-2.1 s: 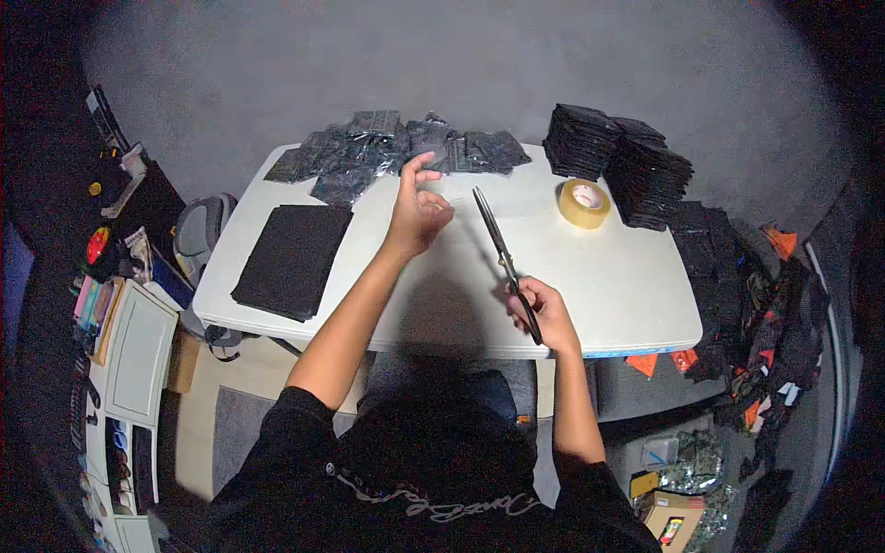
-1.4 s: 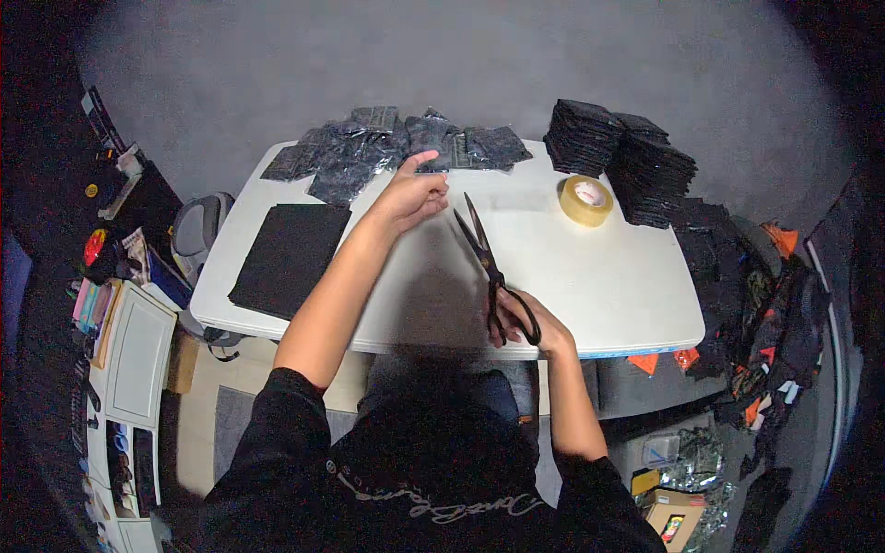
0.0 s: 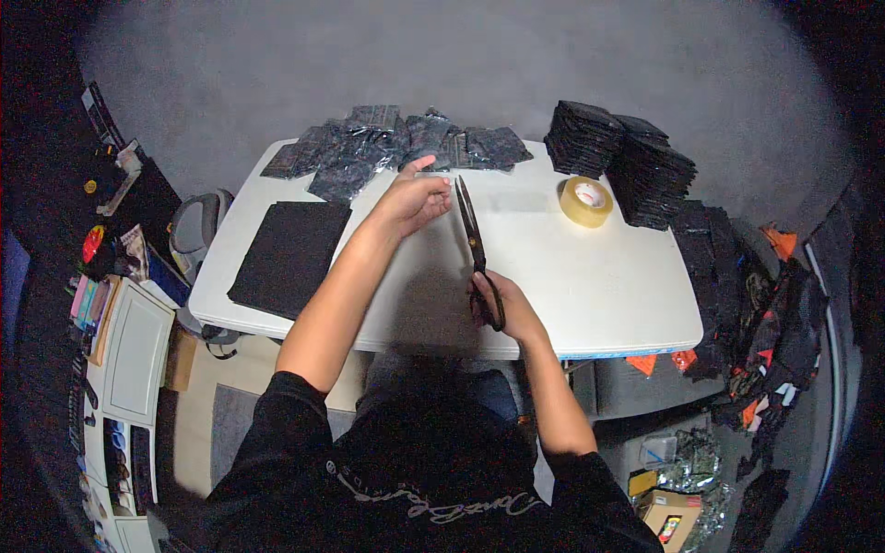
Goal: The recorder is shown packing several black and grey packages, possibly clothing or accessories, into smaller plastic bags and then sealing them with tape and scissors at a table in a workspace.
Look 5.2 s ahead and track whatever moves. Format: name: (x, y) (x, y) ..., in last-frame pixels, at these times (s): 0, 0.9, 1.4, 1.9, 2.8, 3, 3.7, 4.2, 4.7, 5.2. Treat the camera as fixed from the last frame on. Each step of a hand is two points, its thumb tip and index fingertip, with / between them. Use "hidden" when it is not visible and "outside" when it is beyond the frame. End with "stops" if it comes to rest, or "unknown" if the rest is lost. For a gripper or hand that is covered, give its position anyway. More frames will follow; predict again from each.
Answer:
black scissors: (478, 254) (452, 275) stops
piece of clear tape: hidden hidden hidden hidden (598, 253) (592, 249) (606, 261) (643, 288) (638, 284) (637, 297)
left hand: (450, 181)/(431, 160) (426, 279)/(397, 213) (554, 291)/(541, 213) (599, 291)/(594, 238) (595, 308)/(590, 260) (587, 307)/(586, 259) (599, 313)/(595, 267) (624, 329)/(635, 288) (621, 329)/(630, 288) (622, 334)/(637, 302)
right hand: (474, 274)/(472, 291) (492, 290)/(502, 275) (564, 289)/(551, 283) (630, 346)/(628, 344) (610, 350)/(611, 353) (611, 350)/(618, 356) (634, 355)/(633, 342) (605, 361)/(606, 361) (608, 356)/(606, 352) (633, 360)/(634, 361)

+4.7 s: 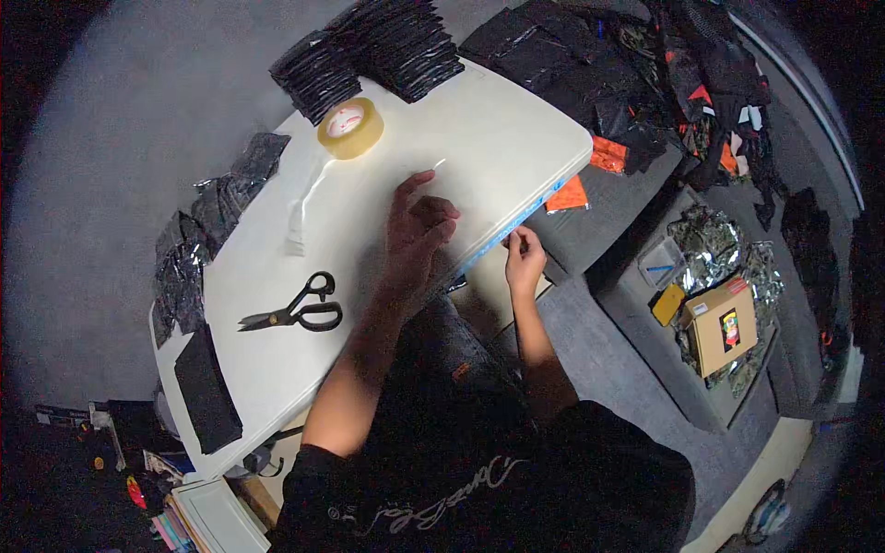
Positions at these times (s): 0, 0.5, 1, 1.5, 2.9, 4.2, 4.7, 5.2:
piece of clear tape: (437, 165) (455, 173) (485, 149) (468, 149) (464, 144) (524, 157) (525, 160) (489, 200)
left hand: (457, 226)/(434, 175) (474, 223)/(461, 178) (499, 212)/(483, 162) (481, 209)/(463, 164) (480, 199)/(463, 153) (510, 210)/(516, 166) (509, 211)/(516, 168) (460, 232)/(470, 208)
right hand: (515, 231)/(511, 227) (543, 215)/(546, 214) (541, 210)/(545, 209) (543, 223)/(542, 226) (536, 214)/(533, 212) (510, 230)/(535, 231) (507, 231)/(533, 235) (527, 227)/(528, 227)

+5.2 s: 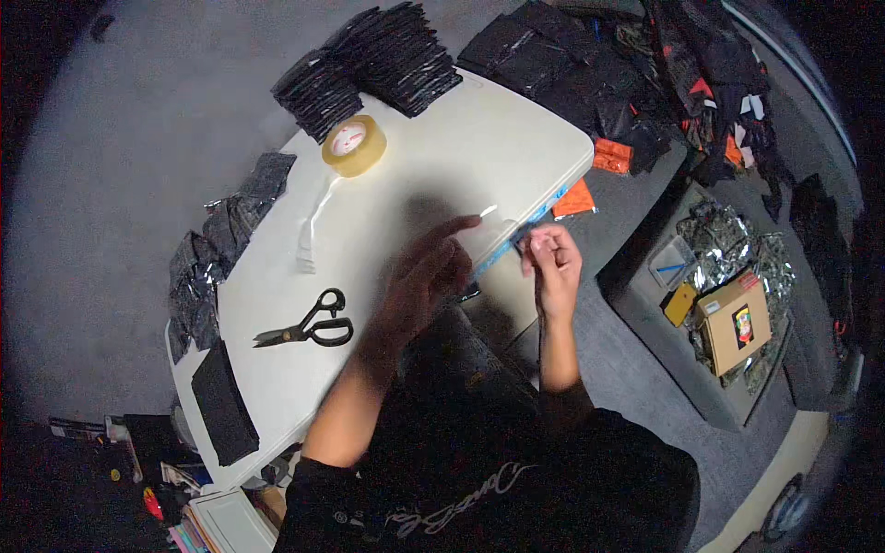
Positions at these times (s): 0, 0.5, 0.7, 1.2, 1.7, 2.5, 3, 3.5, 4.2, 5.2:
piece of clear tape: (488, 213) (482, 245) (490, 254) (478, 268) (480, 262) hidden hidden hidden hidden hidden
left hand: (461, 247)/(471, 222) (451, 273)/(467, 246) (416, 253)/(414, 220) (467, 260)/(462, 259) (474, 257)/(467, 256) (262, 277)/(270, 287) (282, 282)/(290, 288) (292, 287)/(288, 289) (293, 285)/(279, 282) (251, 287)/(246, 281)
right hand: (529, 236)/(530, 236) (492, 249)/(489, 247) (503, 255)/(501, 255) (487, 274)/(486, 273) (486, 269)/(486, 267) (401, 277)/(422, 279) (316, 268)/(313, 238) (302, 262)/(309, 253) (286, 252)/(294, 263) (262, 265)/(262, 258)

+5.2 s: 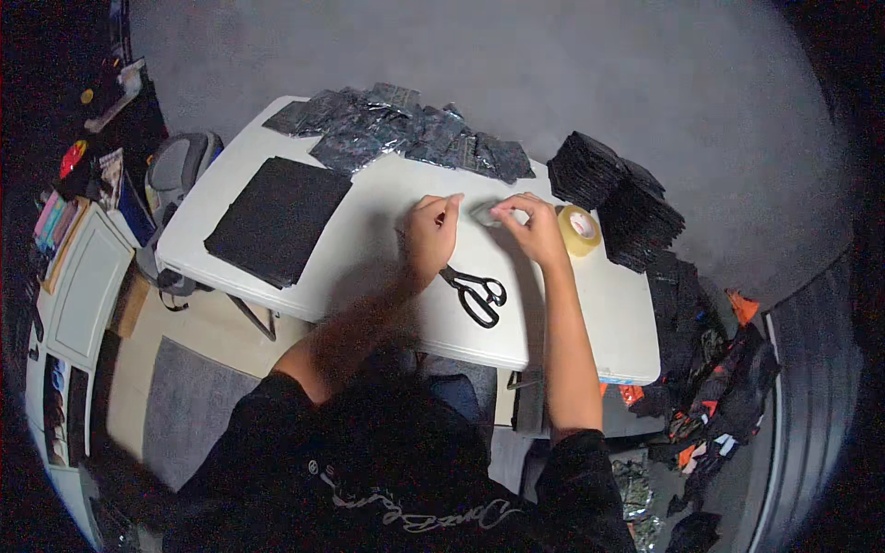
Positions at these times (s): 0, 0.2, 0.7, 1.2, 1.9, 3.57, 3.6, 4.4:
black scissors: (452, 276) (452, 276) (452, 276) (452, 276) (452, 276) (469, 285) (462, 284) (451, 274)
roll of clear packing tape: (578, 231) (578, 231) (573, 228) (561, 224) (568, 226) stops
left hand: (458, 207)/(460, 199) (481, 219)/(478, 208) (480, 223)/(478, 219) (455, 262)/(457, 255) (454, 242)/(444, 241) (405, 213)/(417, 211) (403, 212)/(416, 212) (413, 181)/(431, 182)
right hand: (496, 216)/(497, 212) (497, 217)/(499, 215) (554, 231)/(565, 205) (547, 227)/(555, 214) (552, 223)/(557, 213) (493, 301)/(502, 287) (490, 309)/(499, 294) (445, 298)/(423, 305)

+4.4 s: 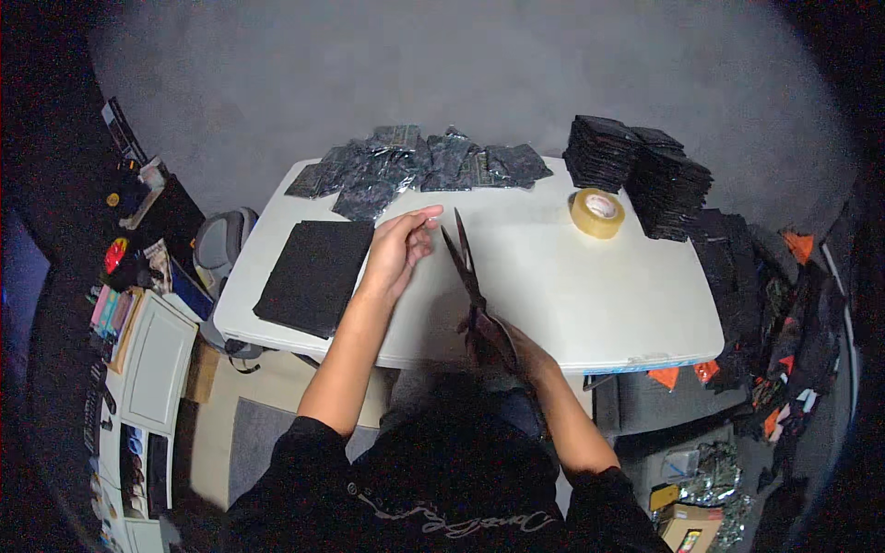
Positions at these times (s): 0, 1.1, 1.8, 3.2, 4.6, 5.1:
black scissors: (476, 296) (464, 281) (462, 284) (545, 288) (551, 290) (495, 325)
left hand: (418, 217)/(437, 212) (418, 235)/(439, 224) (418, 238)/(438, 228) (502, 284)/(492, 240) (513, 276)/(520, 241) (495, 250)/(494, 196)
right hand: (475, 320)/(460, 329) (464, 300)/(445, 312) (459, 307)/(454, 318) (537, 310)/(520, 314) (542, 312)/(526, 315) (523, 347)/(516, 331)

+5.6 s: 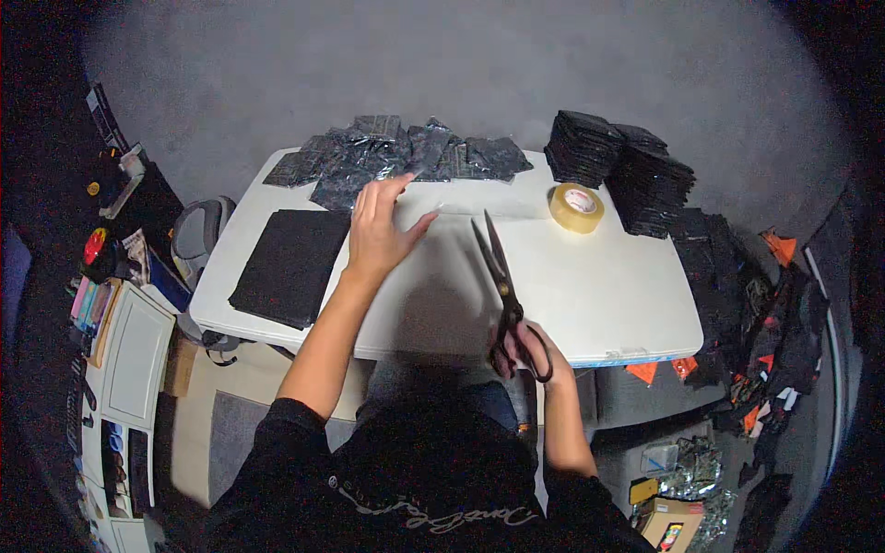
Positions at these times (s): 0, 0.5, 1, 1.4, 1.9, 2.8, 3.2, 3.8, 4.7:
black scissors: (507, 296) (493, 289) (481, 278) (479, 277) (481, 278) (494, 277) (486, 261) (486, 259) (441, 279)
left hand: (431, 214)/(410, 173) (429, 224)/(416, 191) (428, 241)/(419, 202) (423, 236)/(412, 197) (401, 202)/(434, 205) (402, 177)/(428, 179) (405, 179)/(434, 183) (402, 182)/(430, 184) (390, 239)/(433, 226)
right hand: (518, 326)/(506, 349) (506, 305)/(508, 344) (489, 289)/(491, 324) (484, 292)/(483, 321) (481, 299)/(484, 320) (502, 292)/(495, 326) (487, 275)/(485, 306) (484, 274)/(476, 296) (476, 301)/(486, 283)

